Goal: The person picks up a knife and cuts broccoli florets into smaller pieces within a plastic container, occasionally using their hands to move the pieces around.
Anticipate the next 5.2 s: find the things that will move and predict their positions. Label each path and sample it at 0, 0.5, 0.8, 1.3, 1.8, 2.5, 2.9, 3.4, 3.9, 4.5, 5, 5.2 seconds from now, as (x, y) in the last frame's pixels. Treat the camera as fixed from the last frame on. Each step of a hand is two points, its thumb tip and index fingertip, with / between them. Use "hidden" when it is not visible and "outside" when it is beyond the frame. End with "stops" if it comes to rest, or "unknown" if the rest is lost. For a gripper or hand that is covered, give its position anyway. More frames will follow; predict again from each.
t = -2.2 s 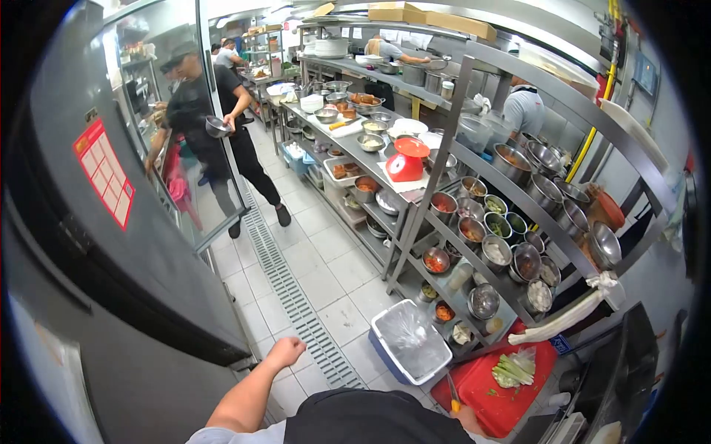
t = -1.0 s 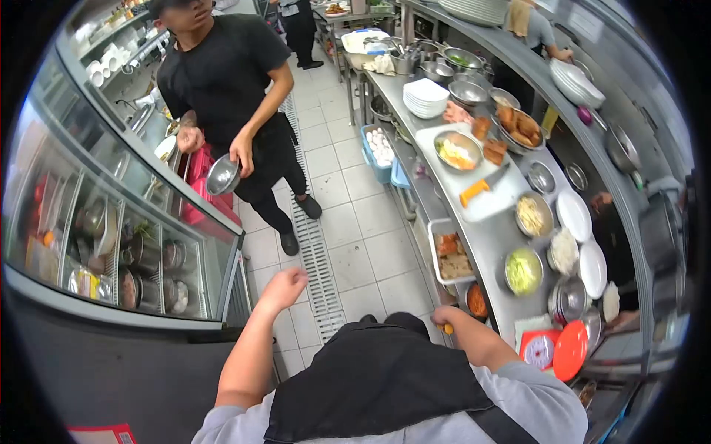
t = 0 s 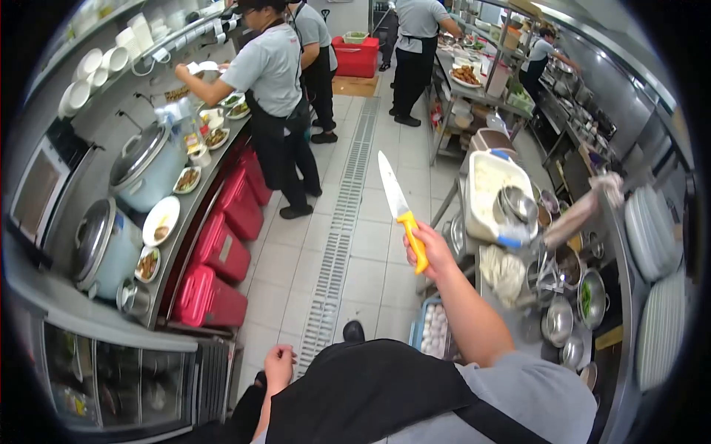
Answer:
yellow-handled kitchen knife: (404, 215) (435, 127) (435, 102) (468, 92) (527, 136) (573, 166) (576, 145) (553, 115) (530, 95) (520, 86) stops
left hand: (287, 345)/(290, 348) (394, 113)/(400, 119) (413, 81)/(422, 88) (461, 81)/(465, 88) (527, 124)/(524, 130) (531, 116)/(527, 117) (521, 93)/(514, 86) (525, 94)/(518, 87) stops
right hand: (413, 231)/(404, 223) (442, 148)/(441, 128) (445, 119)/(441, 104) (467, 102)/(472, 91) (519, 138)/(533, 138) (572, 165)/(573, 169) (576, 146)/(574, 146) (557, 117)/(552, 117) (534, 98)/(530, 98) (523, 87)/(521, 86) stops

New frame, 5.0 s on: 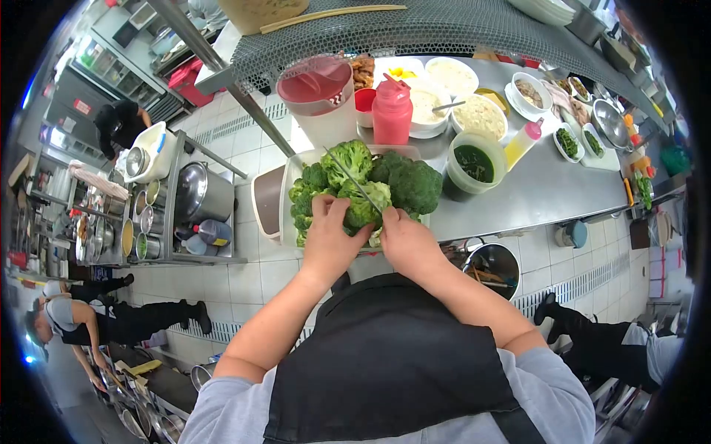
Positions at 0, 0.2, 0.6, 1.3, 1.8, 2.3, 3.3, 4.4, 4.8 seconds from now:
yellow-handled kitchen knife: (375, 208) (369, 203) (387, 208) (387, 218) (383, 214) (380, 209) (401, 220) (411, 234) (402, 235)
left hand: (367, 228)/(347, 201) (365, 235)/(352, 207) (315, 194)/(316, 178) (360, 223)/(352, 200) (360, 226)/(355, 208) (364, 243)/(362, 228) (357, 210)/(351, 185) (282, 212)/(286, 214) (246, 185)/(251, 194)
right hand: (383, 232)/(389, 220) (375, 225)/(382, 213) (388, 220)/(396, 218) (392, 233)/(399, 227) (373, 227)/(378, 213) (382, 230)/(387, 220) (404, 235)/(411, 232) (408, 247)/(411, 254) (400, 249)/(407, 259)

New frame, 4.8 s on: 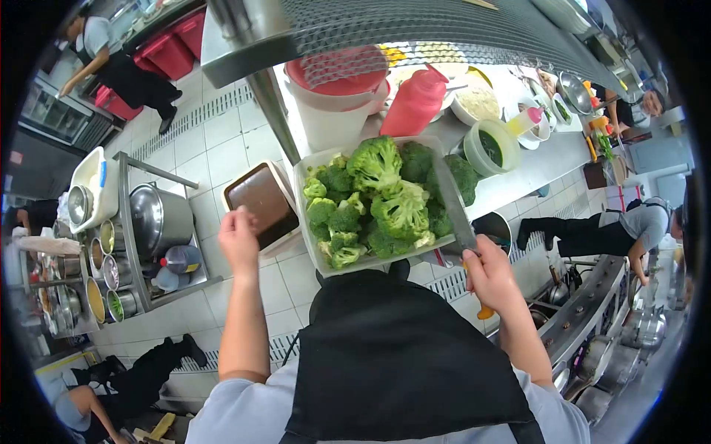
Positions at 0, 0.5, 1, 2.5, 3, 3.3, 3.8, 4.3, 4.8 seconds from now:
yellow-handled kitchen knife: (464, 236) (452, 235) hidden (453, 204) (437, 221) (440, 225) (435, 225) (434, 219) (434, 196)
large broccoli head: (401, 210) (402, 210) (400, 208) (408, 210) (395, 213) (408, 221) (422, 218) (413, 220) (412, 219)
left hand: (241, 207)/(251, 217) (405, 239)/(385, 217) (405, 241)/(389, 220) (415, 235)/(391, 206) (371, 223)/(367, 195) (405, 233)/(393, 205) (423, 241)/(410, 216) (407, 234)/(397, 208) (407, 232)/(404, 208)
right hand: (468, 250)/(474, 258) (461, 250)/(459, 241) (431, 237)/(428, 226) (457, 214)/(460, 209) (444, 232)/(445, 222) (446, 238)/(447, 227) (448, 239)/(446, 230) (440, 232)/(443, 221) (424, 208)/(432, 193)

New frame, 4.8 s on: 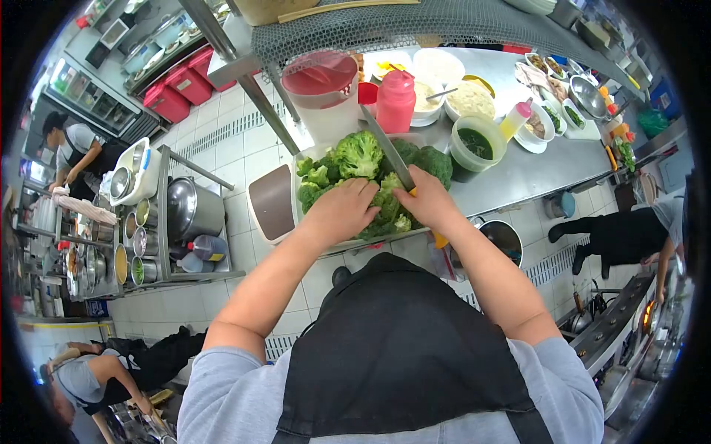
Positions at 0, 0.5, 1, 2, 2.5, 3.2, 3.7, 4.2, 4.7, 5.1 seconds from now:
yellow-handled kitchen knife: (407, 181) (404, 179) (407, 177) (407, 201) (400, 195) (410, 193) (425, 207) (413, 211) (389, 190) (421, 193)
large broccoli head: (386, 202) (382, 201) (379, 197) (383, 190) (369, 192) (369, 192) (376, 186) (385, 186) (376, 183) (366, 180)
left hand: (376, 210)/(374, 189) (373, 205)/(375, 189) (360, 165)/(358, 158) (376, 196)/(369, 191) (298, 179)/(298, 183) (289, 211)/(292, 216) (363, 189)/(352, 182) (379, 199)/(371, 192) (375, 198)/(366, 190) (348, 186)/(340, 169)
right hand: (396, 191)/(406, 179) (392, 189)/(402, 177) (393, 187)/(402, 174) (422, 213)/(424, 209) (406, 205)/(412, 202) (415, 208)/(423, 206) (431, 218)/(438, 218) (428, 226)/(427, 218) (397, 204)/(398, 198) (425, 204)/(433, 203)

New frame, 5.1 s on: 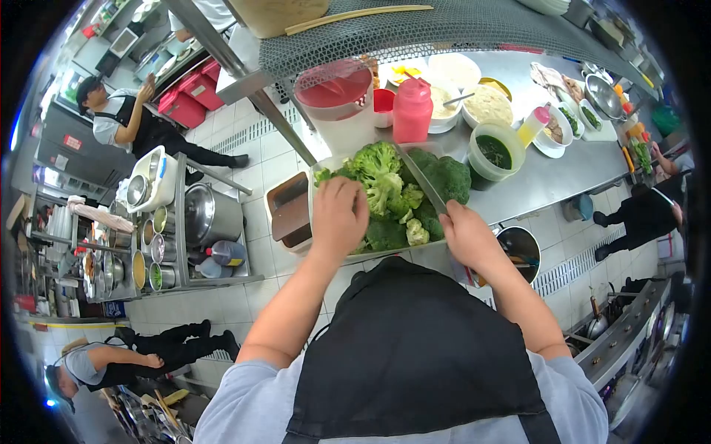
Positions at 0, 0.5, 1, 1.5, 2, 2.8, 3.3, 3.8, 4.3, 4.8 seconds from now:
yellow-handled kitchen knife: (439, 205) (433, 224) (428, 224) (419, 204) (417, 211) hidden hidden (432, 203) (455, 221) (424, 241)
left hand: (366, 199)/(357, 182) (377, 209)/(367, 183) (384, 208)/(370, 204) (355, 217)/(342, 202) (387, 218)/(372, 190) (383, 213)/(370, 197) (371, 203)/(364, 189) (362, 248)/(357, 231) (379, 214)/(366, 192) (379, 231)/(363, 211)
right hand: (442, 217)/(451, 216) (443, 237)/(447, 234) (447, 239)/(444, 231) (434, 220)/(432, 211) (431, 226)/(429, 213) (392, 205)/(394, 201) (406, 214)/(405, 209) (436, 212)/(442, 209) (457, 230)/(464, 232) (438, 256)/(438, 246)

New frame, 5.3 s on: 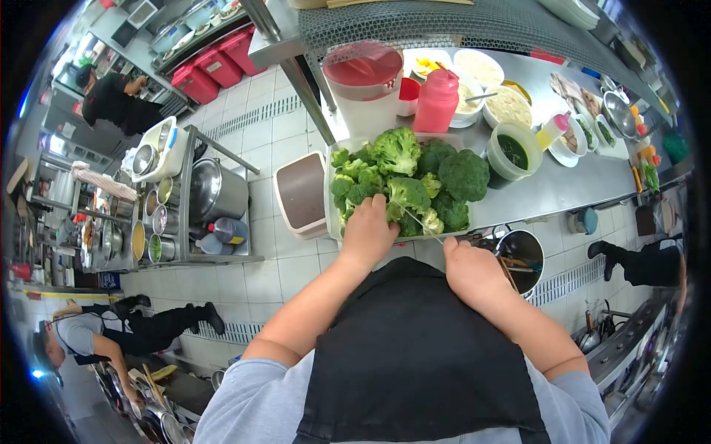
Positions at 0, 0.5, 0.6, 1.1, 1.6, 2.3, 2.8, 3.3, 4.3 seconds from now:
yellow-handled kitchen knife: (440, 240) (435, 235) (443, 241) (430, 220) (459, 223) (493, 241) (464, 214) (433, 198) (414, 196)
large broccoli head: (405, 196) (409, 199) (427, 198) (427, 198) (427, 198) (427, 198) (429, 203) (408, 202) (397, 198)
small broccoli scrap: hidden hidden hidden (411, 215) (302, 221) hidden hidden hidden hidden
left hand: (390, 222)/(382, 206) (395, 222)/(382, 206) (401, 230)/(391, 214) (404, 227)/(393, 212) (310, 220)/(308, 222) (316, 181)/(310, 179) (428, 217)/(420, 183) (412, 218)/(409, 186) (400, 202)/(386, 207)
right hand: (456, 259)/(457, 251) (450, 255)/(451, 246) (460, 261)/(460, 253) (441, 238)/(443, 231) (457, 230)/(462, 231) (488, 250)/(493, 256) (463, 222)/(468, 227) (424, 204)/(423, 197) (405, 203)/(405, 196)

